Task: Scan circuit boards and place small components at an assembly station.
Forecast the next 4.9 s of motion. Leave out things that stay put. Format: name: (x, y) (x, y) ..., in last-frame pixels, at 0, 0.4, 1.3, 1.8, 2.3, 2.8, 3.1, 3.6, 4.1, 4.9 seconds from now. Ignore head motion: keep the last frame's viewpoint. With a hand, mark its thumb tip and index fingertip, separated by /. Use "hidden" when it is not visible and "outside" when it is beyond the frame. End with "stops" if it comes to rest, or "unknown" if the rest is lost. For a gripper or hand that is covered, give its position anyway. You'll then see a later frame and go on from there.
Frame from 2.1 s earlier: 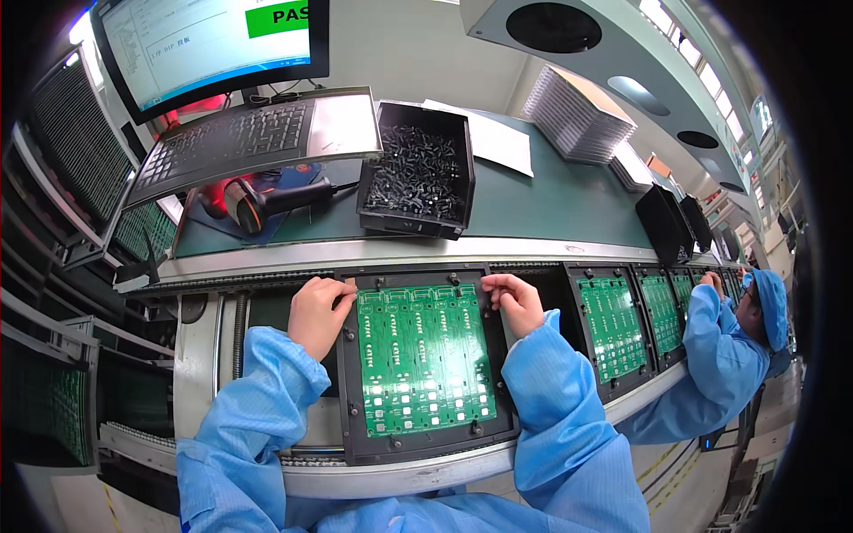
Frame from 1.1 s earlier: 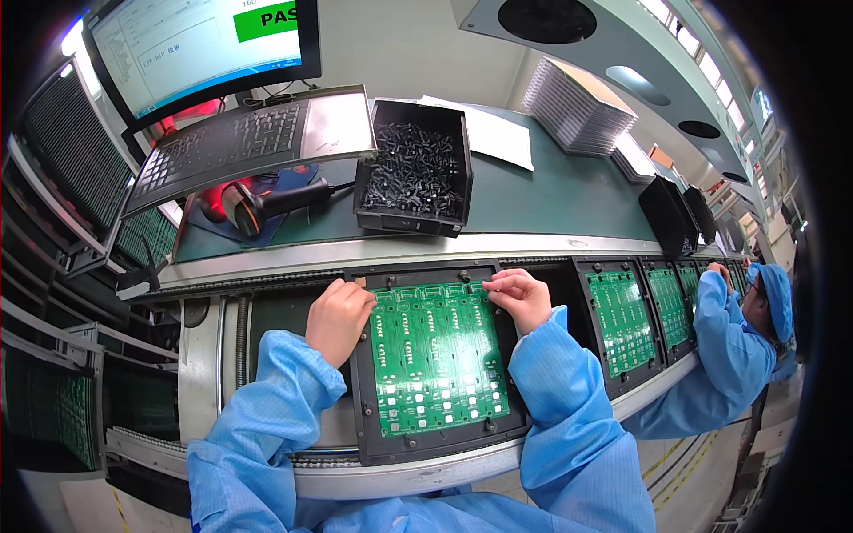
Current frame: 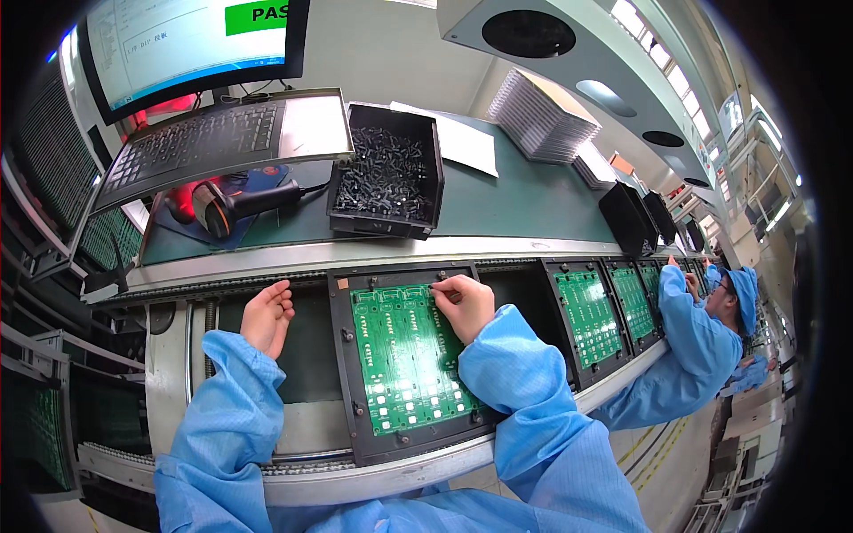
black carrier tray with green circuit board: (411, 360) (416, 359) (411, 357) (414, 355) (419, 355) (423, 356) (425, 349) (403, 346) (426, 346) (484, 344)
left hand: (285, 304)/(287, 281) (294, 292)/(297, 282) (378, 298)/(378, 292) (379, 296)/(379, 291) (393, 301)/(394, 295) (394, 297)/(395, 293) (359, 302)/(374, 279) outside unknown
right hand: (437, 293)/(438, 285) (440, 293)/(440, 287) (441, 294)/(439, 289) (445, 295)/(443, 289) (448, 294)/(448, 289) (449, 293)/(448, 289) (453, 295)/(450, 285) (383, 294)/(379, 279) unknown

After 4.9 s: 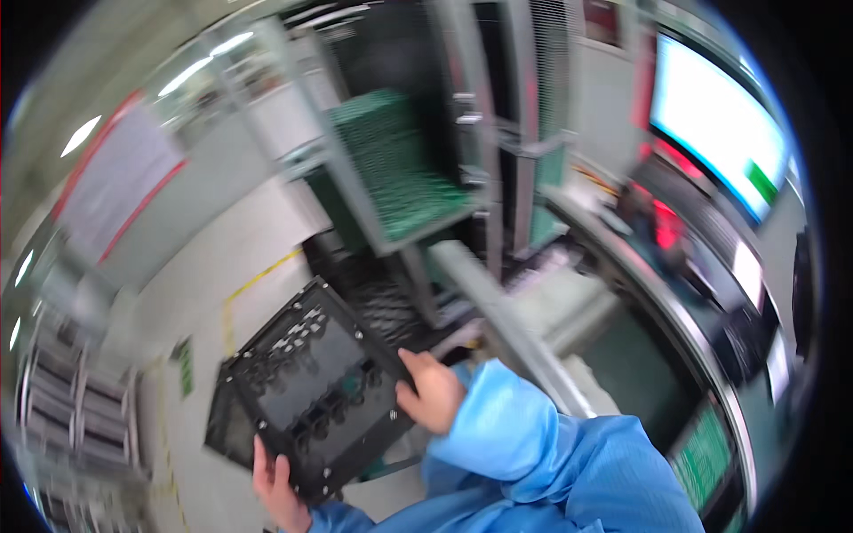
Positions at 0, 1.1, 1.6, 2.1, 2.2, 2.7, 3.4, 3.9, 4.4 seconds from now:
black carrier tray: (317, 389) (628, 355) (629, 358) (631, 358) (631, 356) (640, 368) stops
green circuit board: hidden hidden (429, 187) (417, 193) (411, 193) (425, 210) (576, 288) (583, 293) (585, 297)
handheld barcode scanner: (693, 277) (693, 277) (693, 277) (693, 277) (693, 277) (693, 277) (683, 267) (677, 294) (679, 303)
left hand: (287, 459)/(265, 434) (576, 331)/(587, 305) (437, 161)/(456, 182) (424, 212)/(451, 215) (412, 210)/(437, 211) (422, 226)/(433, 226) (546, 324)/(556, 333) (557, 333)/(566, 341) (558, 333)/(566, 344)
right hand: (402, 385)/(404, 351) (614, 448)/(643, 426) (635, 437)/(652, 424) (640, 433)/(654, 421) (643, 430)/(653, 420) (655, 442)/(675, 425) (681, 289)/(687, 264) (685, 312)/(681, 292) (687, 317)/(683, 300)

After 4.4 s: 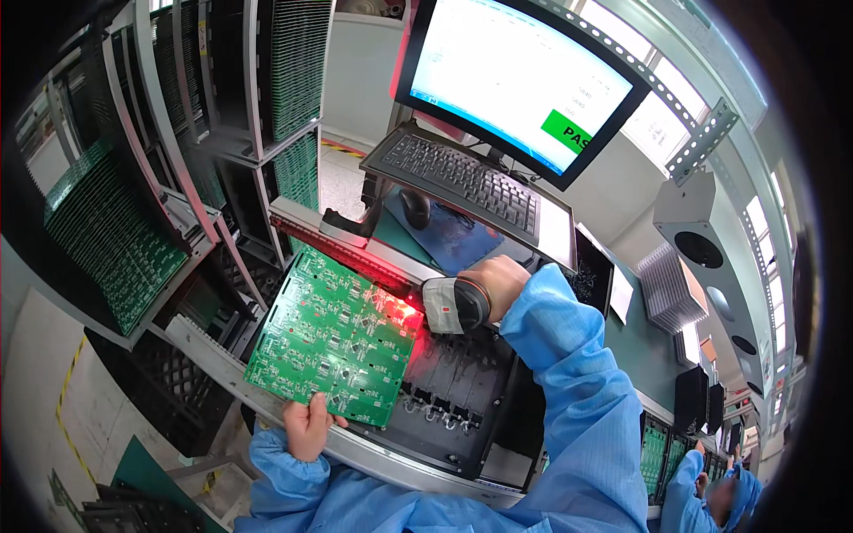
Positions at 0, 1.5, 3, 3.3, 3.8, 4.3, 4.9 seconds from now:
black carrier tray: (437, 392) (437, 392) (437, 392) (437, 392) (475, 394) (477, 399) (482, 400)
green circuit board: (335, 337) (447, 353) (468, 393) (469, 392) (469, 393) (485, 397) (485, 401)
handheld barcode scanner: (458, 304) (475, 243) stops
left hand: (317, 391)/(334, 396) (414, 430)/(420, 424) (429, 444)/(452, 429) (425, 445)/(445, 430) (405, 435)/(416, 430) (472, 337)/(478, 334) (467, 331)/(468, 332)
right hand: (477, 307)/(466, 290) (473, 457)/(484, 409) (511, 488)/(481, 493) (502, 468)/(505, 456) (491, 469)/(491, 460) (507, 373)/(513, 356) (515, 356)/(517, 353)

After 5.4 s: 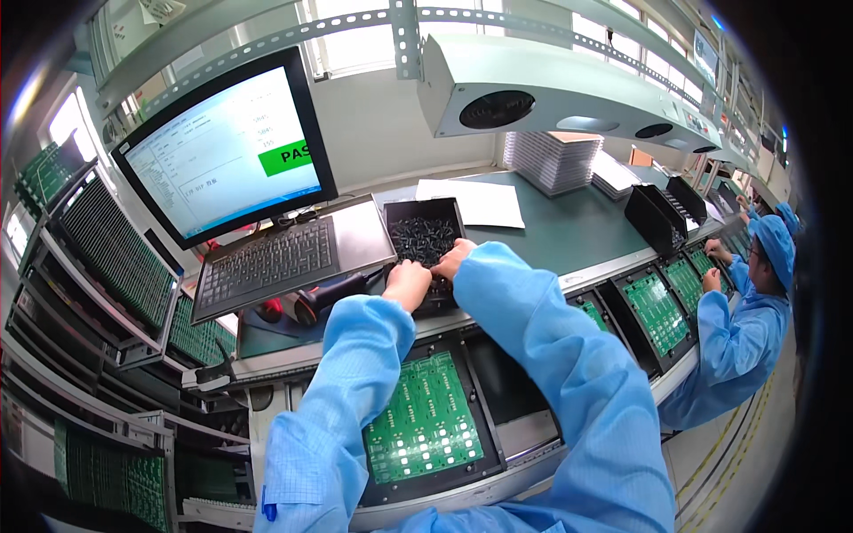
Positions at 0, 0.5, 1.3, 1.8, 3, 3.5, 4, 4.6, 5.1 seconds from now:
black carrier tray: (420, 420) (420, 420) (420, 420) (435, 410) (444, 406) (440, 410) (446, 409) stops
green circuit board: (420, 420) (420, 420) (420, 420) (435, 408) (443, 405) (440, 408) (446, 408) stops
left hand: (417, 279)/(418, 277) (426, 268)/(425, 269) (372, 380)/(378, 373) (372, 374)/(372, 370) (387, 377)/(387, 373) (388, 381)/(388, 372) (361, 385)/(358, 378) (352, 404)/(350, 400) (342, 407)/(339, 402)
right hand: (448, 278)/(445, 276) (454, 269)/(455, 272) (471, 354)/(459, 350) (478, 355)/(477, 356) (480, 357)/(479, 351) (477, 355)/(479, 349) (480, 353)/(483, 349) stops

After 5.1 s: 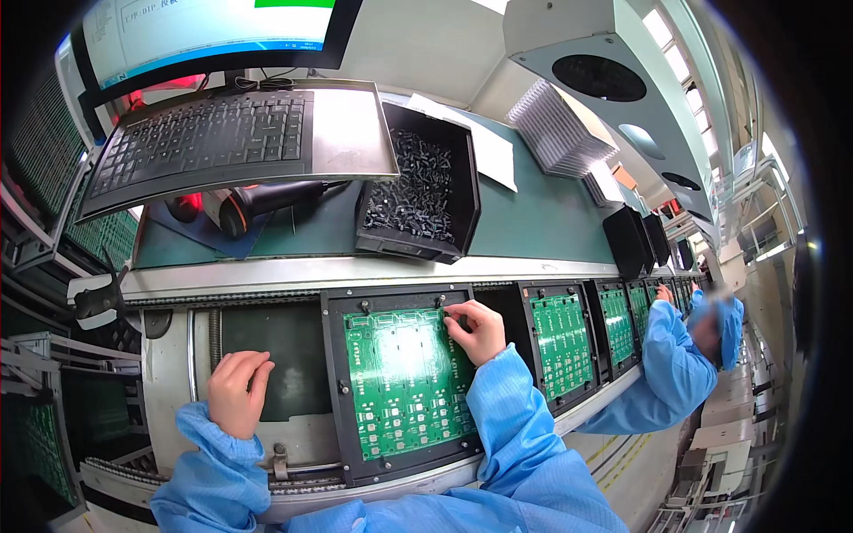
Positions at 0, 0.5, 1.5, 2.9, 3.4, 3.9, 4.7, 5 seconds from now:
black carrier tray: (407, 381) (414, 381) (418, 376) (419, 377) (423, 375) (428, 374) (437, 372) (470, 388)
green circuit board: (407, 380) (414, 379) (418, 375) (419, 375) (424, 374) (428, 373) (437, 370) (470, 388)
left hand: (266, 364)/(262, 356) (265, 364)/(262, 356) (262, 361)/(259, 358) (308, 408)/(305, 402) (305, 406)/(302, 400) (300, 402)/(299, 398) (297, 389)/(296, 386) (281, 419)/(276, 400)
right hand: (449, 322)/(448, 309) (453, 325)/(450, 312) (462, 300)/(459, 290) (454, 313)/(453, 304) (456, 312)/(456, 304) (458, 314)/(458, 308) (461, 314)/(460, 310) (464, 271)/(461, 267)

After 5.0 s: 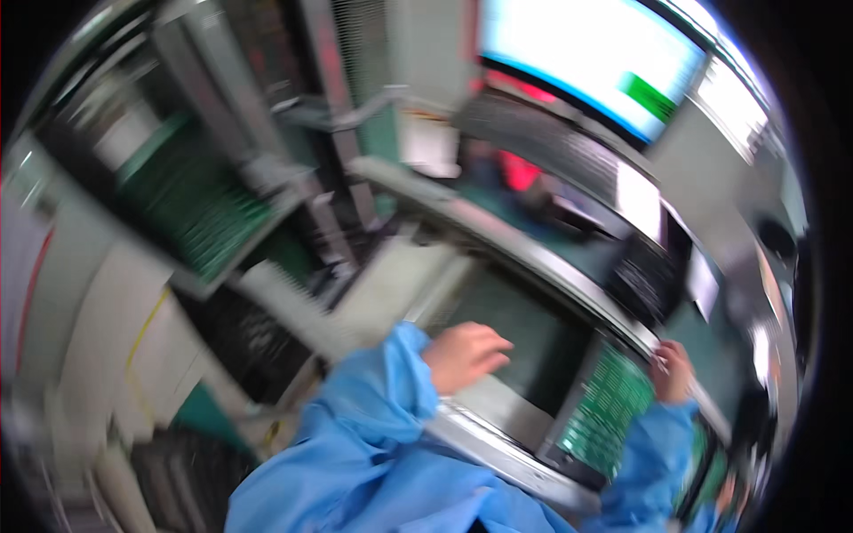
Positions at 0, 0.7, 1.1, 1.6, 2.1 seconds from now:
black carrier tray: hidden (168, 514) (184, 477) (473, 342) (477, 345)
left hand: (495, 362)/(500, 347) outside outside (376, 349)/(388, 320) (395, 336)/(409, 308)
right hand: (654, 351)/(654, 347) (169, 463)/(167, 451) (256, 461)/(248, 437) (510, 438)/(514, 420) (504, 441)/(506, 420)

